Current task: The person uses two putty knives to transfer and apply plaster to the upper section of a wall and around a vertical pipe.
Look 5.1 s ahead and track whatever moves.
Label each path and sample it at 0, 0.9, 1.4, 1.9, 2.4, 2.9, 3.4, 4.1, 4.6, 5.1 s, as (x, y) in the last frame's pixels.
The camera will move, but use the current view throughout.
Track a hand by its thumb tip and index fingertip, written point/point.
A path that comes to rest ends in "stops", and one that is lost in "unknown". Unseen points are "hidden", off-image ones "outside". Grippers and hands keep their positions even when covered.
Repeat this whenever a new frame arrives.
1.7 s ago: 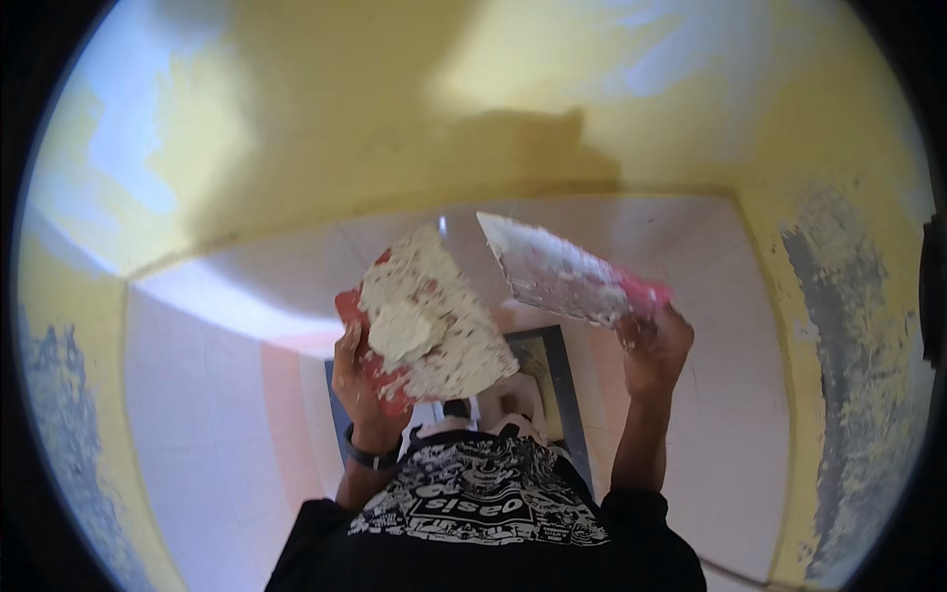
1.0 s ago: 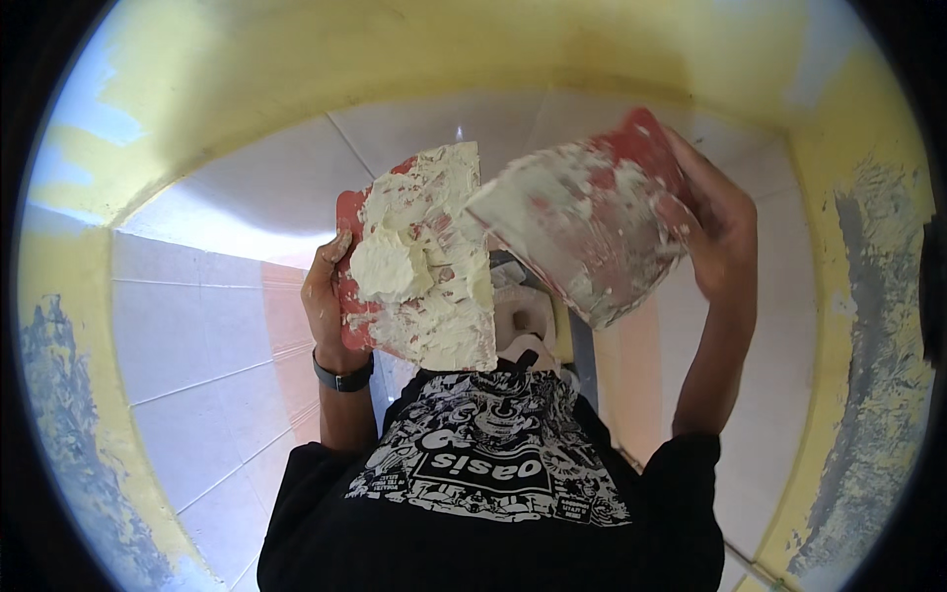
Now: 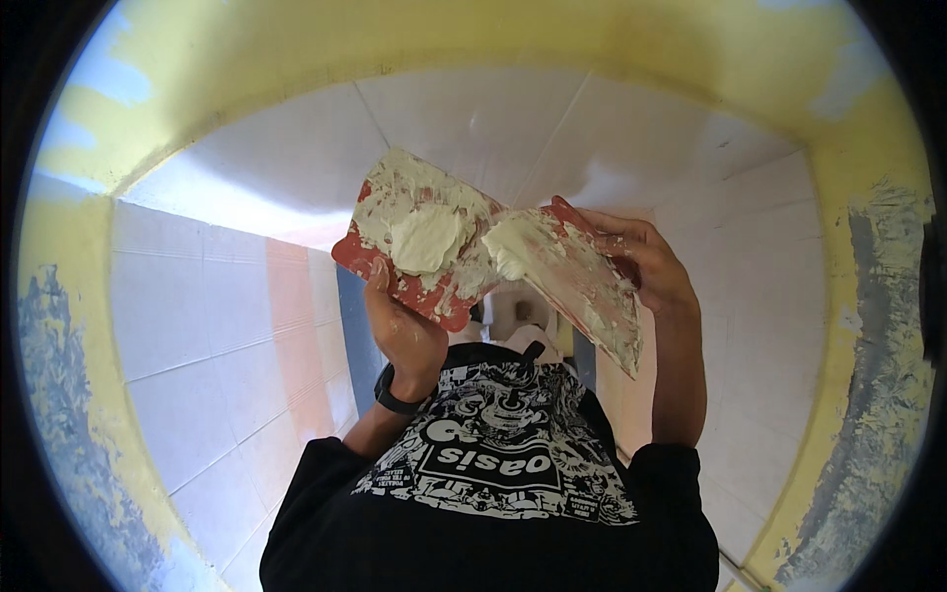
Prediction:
red putty knife with plaster mound: (422, 240) (461, 251) (458, 242) (456, 247) (451, 247) (453, 246) (452, 245) (439, 224) (436, 243) (431, 252)
red plaster-smeared putty knife: (573, 275) hidden hidden hidden hidden hidden hidden (657, 150) (616, 212) (600, 239)
left hand: (372, 273)/(387, 237) (393, 270)/(427, 223) (392, 267)/(423, 224) (390, 272)/(420, 230) (384, 270)/(417, 227) (397, 273)/(420, 229) (388, 275)/(414, 230) (353, 261)/(376, 231) (339, 265)/(374, 224) (352, 250)/(389, 222)

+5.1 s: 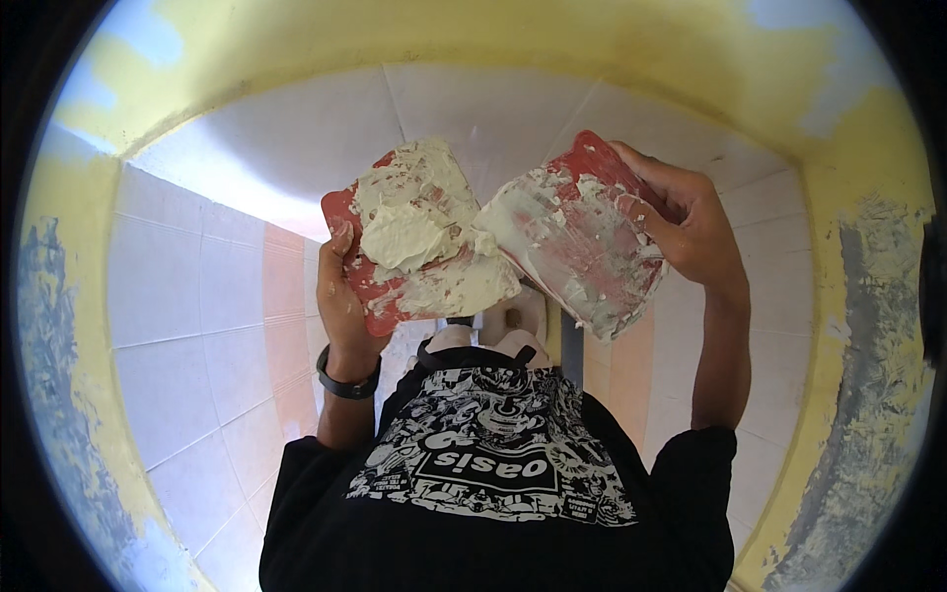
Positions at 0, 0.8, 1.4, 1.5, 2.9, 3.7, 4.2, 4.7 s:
red putty knife with plaster mound: (414, 240) (428, 214) (425, 218) (424, 216) (424, 215) (427, 210) (434, 213) (426, 221)
red plaster-smeared putty knife: (577, 234) (779, 91) hidden hidden hidden hidden (588, 133) (602, 190)
left hand: (340, 233)/(376, 210) (364, 238)/(389, 201) (366, 243)/(392, 209) (367, 243)/(394, 210) (380, 243)/(402, 203) (374, 243)/(396, 206) (367, 234)/(391, 210) (353, 230)/(383, 201)
right hand: (627, 204)/(611, 150) (834, 148)/(834, 115) unknown

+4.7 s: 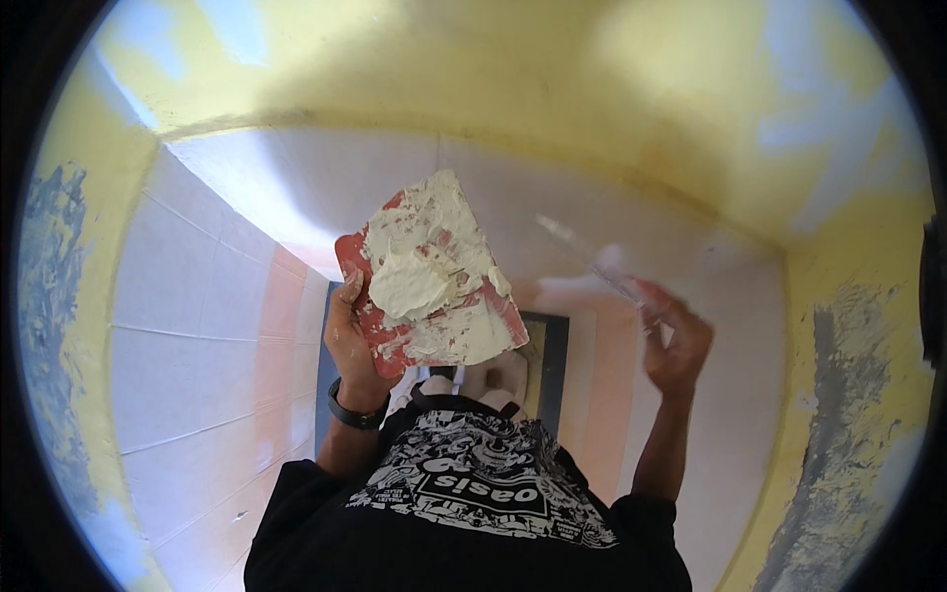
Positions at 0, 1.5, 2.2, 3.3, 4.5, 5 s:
red putty knife with plaster mound: (426, 278) (443, 279) (460, 291) (456, 277) (444, 275) (443, 275)
red plaster-smeared putty knife: (604, 269) (545, 332) (603, 303) (820, 58) (657, 107) (643, 138)
left hand: (349, 277)/(383, 250) (403, 315)/(423, 289) (393, 308)/(409, 288) (396, 287)/(427, 259) (387, 289)/(418, 255) (382, 293)/(407, 262)
right hand: (644, 314)/(646, 285) (579, 307)/(564, 284) (635, 278)/(603, 241) (857, 148)/(884, 120) (655, 191)/(660, 114) (646, 215)/(640, 149)

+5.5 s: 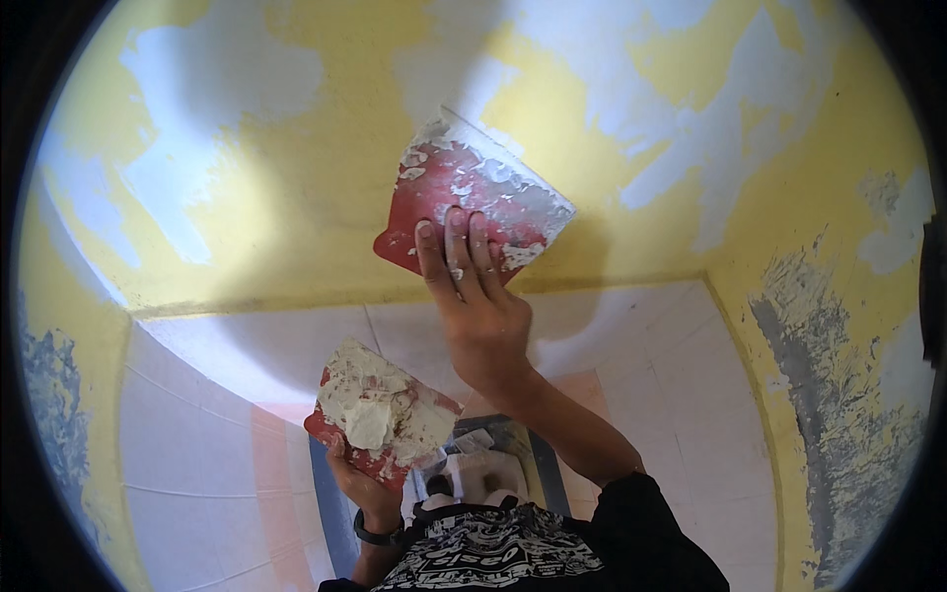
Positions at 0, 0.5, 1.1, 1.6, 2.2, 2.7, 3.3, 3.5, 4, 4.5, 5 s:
red putty knife with plaster mound: (376, 414) (371, 414) (376, 413) (379, 411) (392, 435) (376, 423) (369, 413) (377, 412) stops
red plaster-smeared putty knife: (472, 200) (519, 192) (490, 317) (479, 410) (498, 385) (499, 410) (468, 424) (476, 429) (482, 424) (632, 168) outside
left hand: (331, 439)/(347, 414) (327, 446)/(336, 422) (337, 440)/(338, 416) (328, 430)/(347, 403) (321, 432)/(339, 423) (328, 427)/(352, 405) (340, 443)/(355, 419) (359, 449)/(360, 431) (331, 438)/(354, 419) (327, 428)/(351, 394) (337, 428)/(363, 401)
right hand: (464, 276)/(434, 229) (504, 279)/(495, 220) (544, 359)/(537, 332) (520, 423)/(499, 422) (538, 362)/(519, 313) (521, 381)/(496, 349) (504, 398)/(497, 360) (498, 402)/(486, 371) (500, 402)/(478, 374) (687, 230)/(715, 167) (458, 59)/outside

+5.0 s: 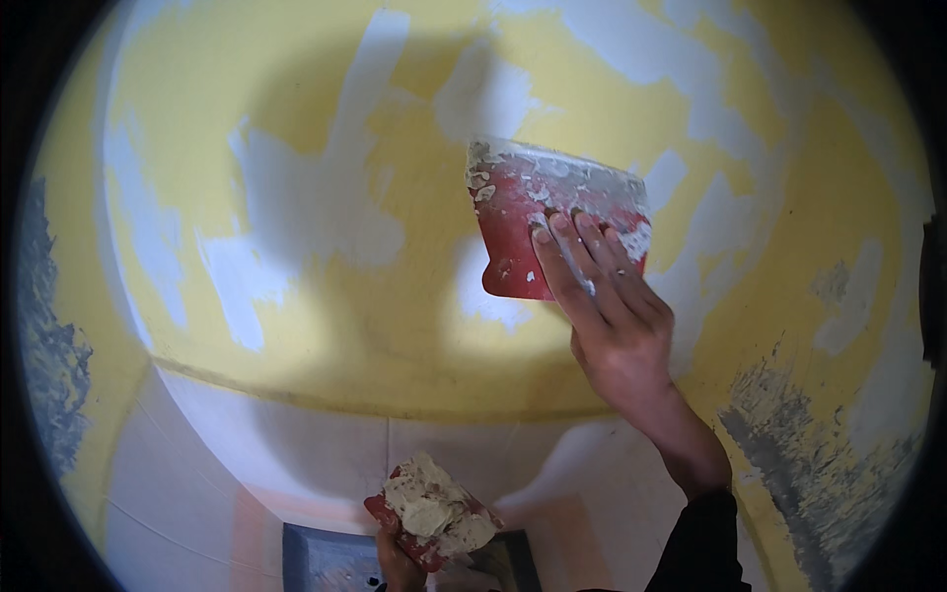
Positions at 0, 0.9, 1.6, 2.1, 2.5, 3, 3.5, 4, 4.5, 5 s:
red plaster-smeared putty knife: (555, 219) (600, 309) (569, 301) (521, 466) (534, 501) (535, 495) (505, 524) (510, 528) (521, 512) (521, 508)
left hand: (396, 516)/(415, 498) (387, 517)/(405, 493) (387, 519)/(404, 499) (380, 516)/(393, 499) (379, 511)/(395, 496) (376, 511)/(394, 500) (428, 539)/(402, 525) (421, 534)/(409, 521) (397, 526)/(405, 514) (409, 532)/(404, 521)
right hand: (583, 291)/(561, 245) (634, 378)/(613, 330) (577, 373)/(566, 327) (562, 493)/(550, 475) (573, 508)/(557, 498) (565, 481)/(553, 451) (534, 507)/(527, 482) (529, 508)/(511, 495) (550, 489)/(538, 468) (548, 491)/(543, 462)

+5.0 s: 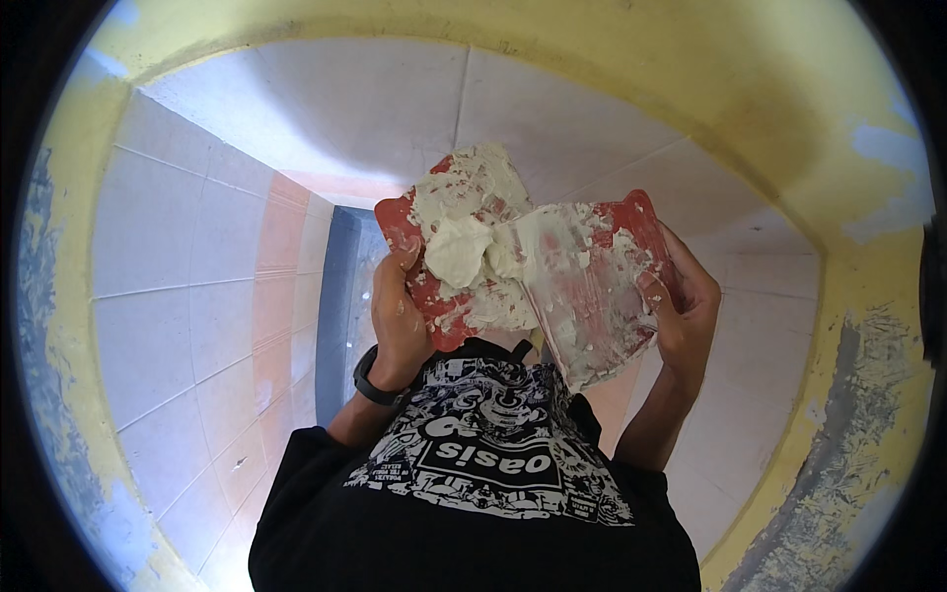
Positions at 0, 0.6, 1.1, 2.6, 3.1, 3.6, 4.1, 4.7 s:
red putty knife with plaster mound: (460, 249) (455, 226) (442, 236) (439, 232) (433, 231) (433, 232) (428, 228) (443, 237)
red plaster-smeared putty knife: (592, 281) (564, 304) (833, 151) hidden hidden (839, 44) (741, 62) (579, 294)
left hand: (419, 267)/(418, 247) (442, 265)/(419, 232) (377, 245)/(417, 212) (374, 251)/(408, 210) (367, 252)/(399, 209) (357, 253)/(393, 210) (357, 255)/(384, 216) (359, 248)/(395, 211)
right hand: (642, 276)/(653, 221) (611, 279)/(599, 238) (853, 291)/(884, 221) unknown

